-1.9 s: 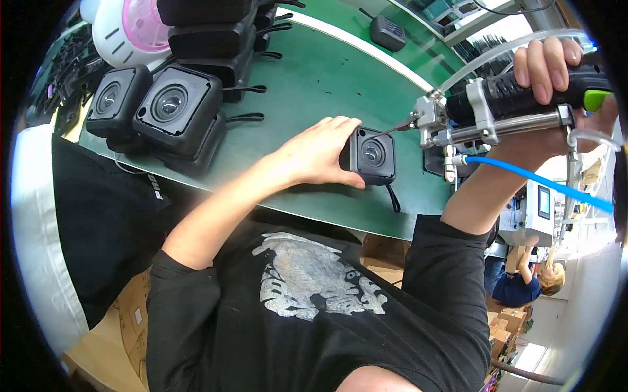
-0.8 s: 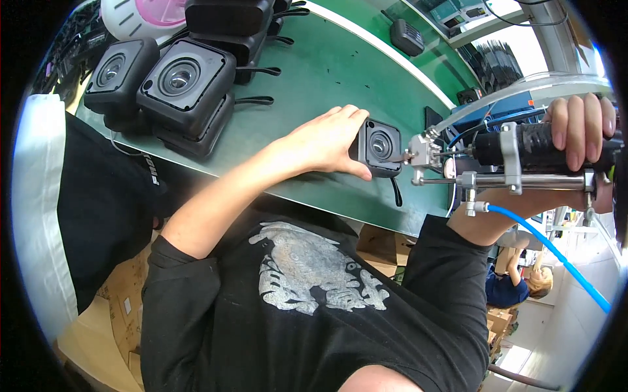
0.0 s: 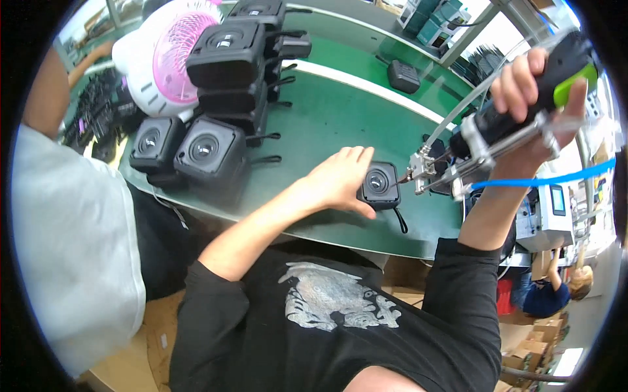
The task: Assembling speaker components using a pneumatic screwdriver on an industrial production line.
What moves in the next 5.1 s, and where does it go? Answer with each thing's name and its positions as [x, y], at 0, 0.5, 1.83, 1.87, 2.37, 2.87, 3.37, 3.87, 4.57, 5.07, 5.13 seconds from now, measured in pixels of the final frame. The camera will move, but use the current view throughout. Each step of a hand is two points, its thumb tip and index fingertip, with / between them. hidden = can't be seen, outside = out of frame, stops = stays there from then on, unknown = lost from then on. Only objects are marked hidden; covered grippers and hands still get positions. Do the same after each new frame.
black and green pneumatic screwdriver: [500, 118] [497, 75] [511, 90] [514, 91] [479, 98] [466, 103] [447, 116] [501, 154] [459, 163] [477, 116] [471, 114]
black square speaker with strap: [378, 185] [399, 76] [411, 79] stops
black square speaker with strap: [403, 75] hidden [417, 123] [412, 130] [363, 178] [365, 182] [366, 181] [368, 181] stops
left hand: [369, 214]/[368, 152] [391, 95]/[385, 54] [395, 141]/[393, 91] [384, 157]/[383, 101] [349, 213]/[339, 147] [362, 211]/[361, 157] [359, 213]/[364, 159] [363, 208]/[362, 158] [363, 206]/[365, 159] [365, 212]/[358, 152] [367, 211]/[359, 152]
right hand: [582, 89]/[533, 66] [481, 65]/[472, 66] [508, 83]/[484, 65] [511, 84]/[489, 69] [530, 67]/[498, 47] [571, 102]/[510, 52] [522, 84]/[479, 73] unknown

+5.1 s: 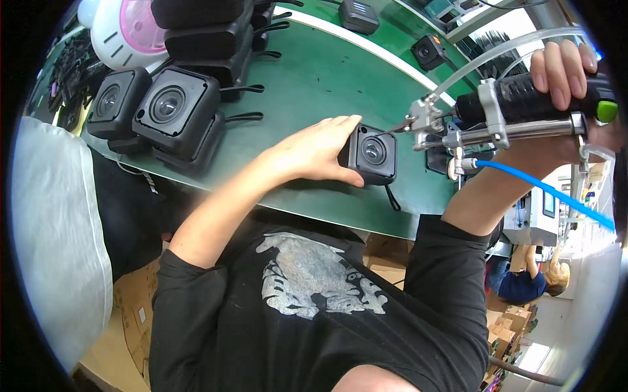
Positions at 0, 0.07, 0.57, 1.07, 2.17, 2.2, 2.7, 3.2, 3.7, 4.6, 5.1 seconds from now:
black and green pneumatic screwdriver: [510, 103] [505, 99] [463, 93] [520, 140] [536, 83] [535, 84] [534, 66] [549, 54] [537, 60] [513, 98] [468, 91]
black square speaker with strap: [371, 155] [371, 154] [371, 154] [370, 155] [388, 156] [392, 151] [452, 62] [452, 73] stops
black square speaker with strap: [359, 17] [359, 17] [359, 17] [359, 17] [359, 17] [359, 17] [372, 31] [379, 39] [378, 59] [366, 153] [362, 153]
left hand: [357, 186]/[354, 117] [359, 185]/[355, 117] [361, 188]/[357, 122] [361, 188]/[355, 120] [367, 176]/[386, 117] [368, 171]/[385, 113] [419, 61]/[419, 30] [375, 45]/[397, 47] [394, 40]/[421, 18] [358, 187]/[362, 114] [348, 184]/[357, 126]

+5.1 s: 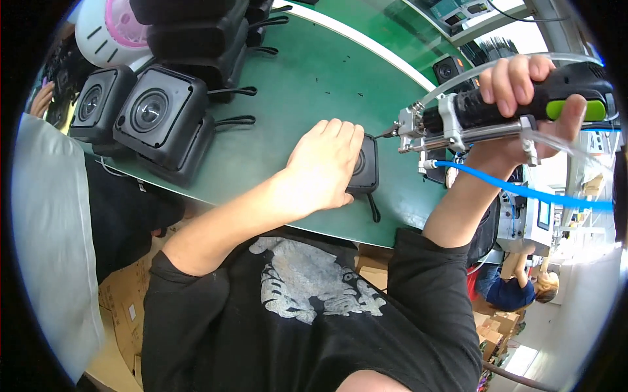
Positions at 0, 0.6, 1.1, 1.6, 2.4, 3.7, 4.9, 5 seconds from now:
black and green pneumatic screwdriver: [481, 110] [532, 184] [519, 190] [482, 185] [499, 114] [528, 184] [534, 124] [544, 119]
black square speaker with strap: [360, 165] [362, 168] [363, 167] [360, 167] [368, 164] [367, 165] [382, 158] [405, 115]
left hand: [343, 192]/[355, 133] [346, 185]/[353, 134] [347, 190]/[354, 134] [346, 185]/[355, 135] [356, 192]/[355, 126] [356, 195]/[350, 128] [371, 177]/[393, 120] [396, 138]/[409, 84]

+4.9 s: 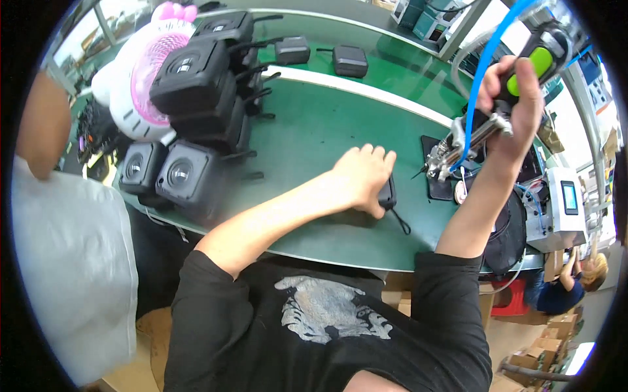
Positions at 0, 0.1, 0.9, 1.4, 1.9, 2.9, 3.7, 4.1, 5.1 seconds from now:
black and green pneumatic screwdriver: [496, 108] [507, 97] [496, 18] [493, 23] [506, 103] [451, 113] [427, 126] [484, 121] [442, 196]
black square speaker with strap: [383, 189] [397, 145] [435, 90] stops
black square speaker with strap: [349, 61] [349, 61] [353, 68] [356, 60] [354, 179] [361, 205] [364, 204] stops
left hand: [376, 208]/[387, 152] [393, 168]/[395, 114] [348, 70]/[371, 68] [351, 61]/[374, 60] [357, 212]/[336, 147] [350, 231]/[354, 172] [348, 227]/[356, 172] [348, 225]/[355, 172] [351, 221]/[355, 173]
right hand: [524, 62]/[499, 66] [513, 70]/[492, 72] [480, 70]/[446, 60] [486, 78]/[453, 59] [514, 77]/[488, 76] [569, 72]/[497, 30] [540, 84]/[468, 67] [600, 120]/[553, 57] [571, 220]/[510, 158]

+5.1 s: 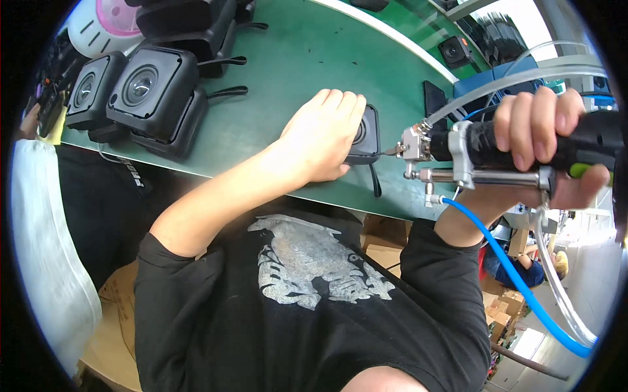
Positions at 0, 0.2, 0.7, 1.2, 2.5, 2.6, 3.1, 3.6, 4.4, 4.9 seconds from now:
black and green pneumatic screwdriver: [491, 145] [514, 127] [506, 58] [454, 55] [532, 62] [537, 61] [552, 80] [508, 104] [483, 119] [549, 75]
black square speaker with strap: [361, 134] [367, 131] [364, 128] [367, 129] [369, 121] [371, 123] [369, 119] [372, 122] [372, 121] [359, 125]
left hand: [341, 156]/[355, 102] [355, 158]/[367, 96] [356, 160]/[344, 88] [359, 159]/[346, 91] [358, 154]/[351, 88] [360, 155]/[351, 89] [359, 155]/[345, 84] [361, 157]/[347, 86] [360, 157]/[347, 87] [353, 151]/[376, 88]

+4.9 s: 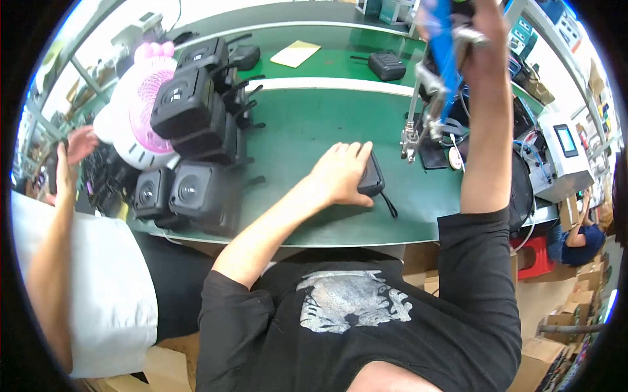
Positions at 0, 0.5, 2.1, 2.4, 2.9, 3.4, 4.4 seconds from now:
black and green pneumatic screwdriver: [449, 54] [395, 1] [457, 42] [436, 63] [408, 74] [407, 79] [437, 123]
black square speaker with strap: [367, 174] [351, 55] [377, 62] stops
black square speaker with strap: [387, 66] [387, 66] [343, 167] [341, 181] [356, 181] stops
left hand: [365, 198]/[365, 141] [350, 59]/[333, 40] [350, 192]/[322, 138] [342, 213]/[312, 156] [358, 207]/[345, 155] [358, 206]/[343, 155] [359, 201]/[346, 157]
right hand: outside [378, 13]/outside [447, 25]/[429, 22] outside outside outside [539, 100]/[479, 44]

